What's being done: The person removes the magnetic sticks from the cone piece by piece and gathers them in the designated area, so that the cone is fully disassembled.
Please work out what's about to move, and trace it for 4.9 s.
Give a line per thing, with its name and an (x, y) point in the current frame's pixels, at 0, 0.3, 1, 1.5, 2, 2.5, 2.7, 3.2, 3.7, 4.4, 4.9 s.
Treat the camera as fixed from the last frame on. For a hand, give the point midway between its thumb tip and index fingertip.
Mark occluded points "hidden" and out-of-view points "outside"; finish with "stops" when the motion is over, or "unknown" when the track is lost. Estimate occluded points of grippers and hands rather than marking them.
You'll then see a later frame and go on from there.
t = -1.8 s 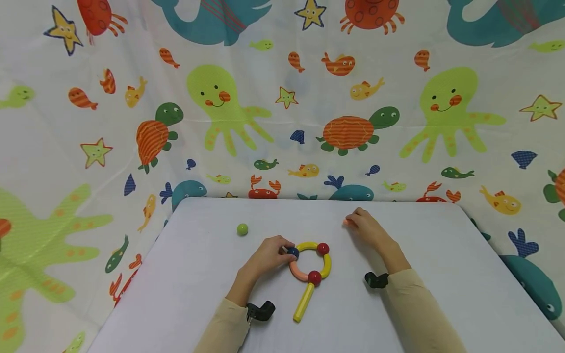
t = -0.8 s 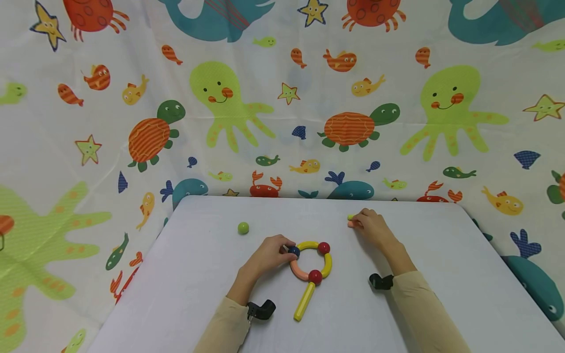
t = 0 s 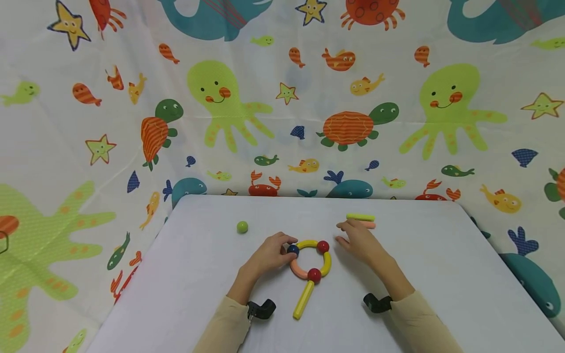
yellow straight magnetic stick: (304, 300) (305, 300) (309, 298) (315, 296) (317, 295) (332, 283) (324, 264) (323, 261) (321, 260) stops
yellow curved magnetic stick: (327, 264) (327, 264) (322, 256) (318, 253) (317, 252) (309, 246) (307, 246) (304, 247) (302, 251) hidden hidden
red magnetic ball: (314, 275) (314, 274) (314, 272) (314, 268) (314, 267) (316, 261) (315, 260) (311, 258) stops
red magnetic ball: (322, 246) (321, 246) (315, 242) (308, 240) (306, 240) (293, 240) (291, 241) (287, 245) (283, 245) (277, 244) (277, 244)
blue magnetic ball: (293, 251) (292, 251) (287, 251) (285, 254) (285, 257) (287, 264) (286, 266) (282, 274) (281, 278) stops
yellow curved magnetic stick: (306, 243) (306, 243) (300, 241) (295, 242) (294, 243) (286, 246) hidden hidden hidden hidden hidden
left hand: (292, 250) (292, 252) (287, 253) (287, 258) (289, 268) (289, 273) (290, 273) (296, 251) (305, 254) (307, 259) (307, 260)
right hand: (332, 235) (327, 241) (308, 259) (308, 265) (308, 264) (314, 265) (315, 265) (312, 263) stops

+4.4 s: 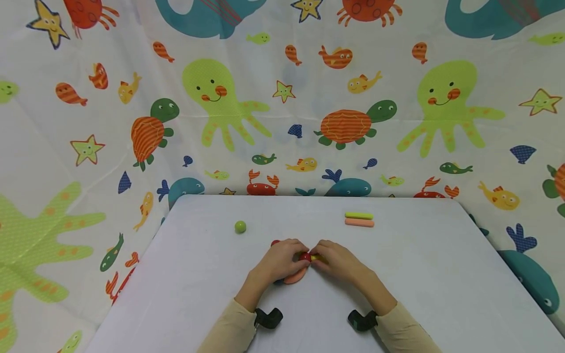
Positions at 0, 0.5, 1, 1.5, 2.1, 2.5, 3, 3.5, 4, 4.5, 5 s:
yellow straight magnetic stick: (316, 258) (316, 258) (316, 258) (321, 260) (332, 251) (344, 239) (350, 232) (352, 225) (352, 218) stops
left hand: (305, 259) (305, 259) (305, 259) (305, 259) (305, 259) (305, 259) (304, 259) (304, 257) (303, 253) (302, 249) (284, 233)
right hand: (307, 262) (307, 262) (308, 262) (312, 263) (326, 253) (339, 241) (346, 233) (350, 227) (352, 220) (352, 220) (341, 216)

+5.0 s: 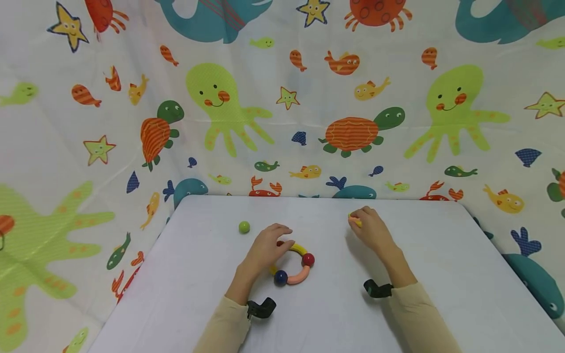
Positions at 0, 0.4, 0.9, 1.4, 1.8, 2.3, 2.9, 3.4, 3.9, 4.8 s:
yellow straight magnetic stick: (358, 224) (368, 239) stops
yellow curved magnetic stick: (298, 248) (298, 248) (295, 260) (307, 266) (309, 270) (311, 267) (311, 266) (312, 263) (319, 259) (332, 262)
red magnetic ball: (308, 260) (308, 260) (307, 272) (317, 282) (322, 286) (324, 290) (323, 289) (325, 289) (323, 284) (320, 272)
red magnetic ball: (280, 244) (280, 244) (277, 257) (289, 261) (297, 263) (300, 265) (299, 263) (295, 261) (286, 256) (265, 250)
blue magnetic ball: (281, 277) (281, 277) (277, 291) (283, 295) (288, 298) (289, 298) (289, 297) (291, 296) (289, 291) (286, 274)
pink curved magnetic stick: (300, 277) (300, 277) (299, 290) (304, 299) (309, 303) (311, 305) (311, 303) (311, 302) (309, 299) (304, 282)
yellow curved magnetic stick: (273, 268) (273, 268) (269, 279) (277, 283) (283, 287) (286, 288) (287, 286) (284, 286) (280, 281) (271, 270)
left hand: (288, 239) (279, 245) (277, 258) (289, 262) (296, 264) (298, 265) (298, 265) (294, 263) (286, 259) (263, 251)
right hand: (346, 221) (335, 227) (326, 240) (310, 250) (303, 260) (300, 269) (300, 269) (302, 267) (309, 262) (323, 255)

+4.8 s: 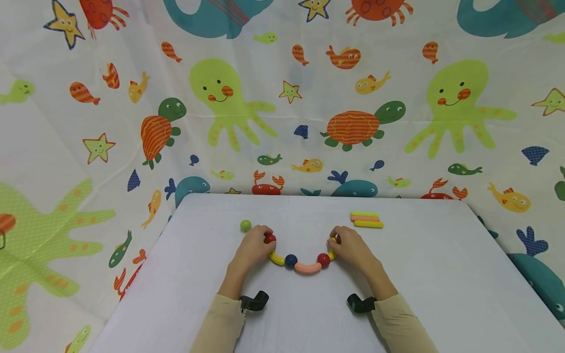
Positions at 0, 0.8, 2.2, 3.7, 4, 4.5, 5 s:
yellow curved magnetic stick: (334, 249) (333, 250) (334, 251) (337, 257) (338, 256) (342, 258) (347, 251)
left hand: (268, 240) (262, 241) (319, 260) stops
right hand: (325, 242) (326, 242) (325, 255) (326, 261) (327, 260) (335, 261) (342, 255)

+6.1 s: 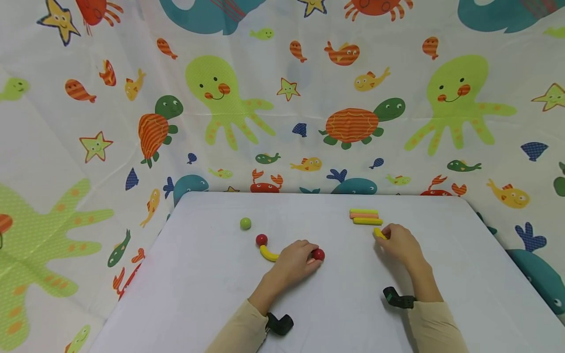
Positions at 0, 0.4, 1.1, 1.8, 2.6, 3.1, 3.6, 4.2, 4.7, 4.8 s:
yellow curved magnetic stick: (380, 234) (391, 232) (397, 233) (397, 231) (399, 236) stops
right hand: (377, 240) (390, 238) (398, 241) (394, 233) (365, 229) (349, 233) (331, 242) (322, 250) (319, 257) (318, 258)

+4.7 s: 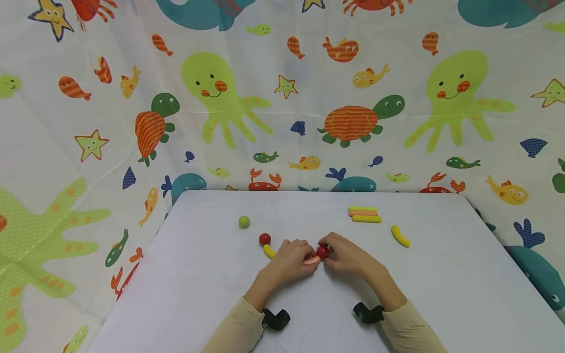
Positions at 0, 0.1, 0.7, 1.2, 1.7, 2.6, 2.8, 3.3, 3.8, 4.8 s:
red magnetic ball: (323, 252) (323, 252) (323, 251) (324, 251) (325, 252) (323, 249) (326, 247) (342, 220) (368, 201) (385, 205)
right hand: (318, 255) (317, 256) (317, 256) (317, 256) (319, 254) (317, 253) (319, 250) (337, 223) (361, 203) (381, 207)

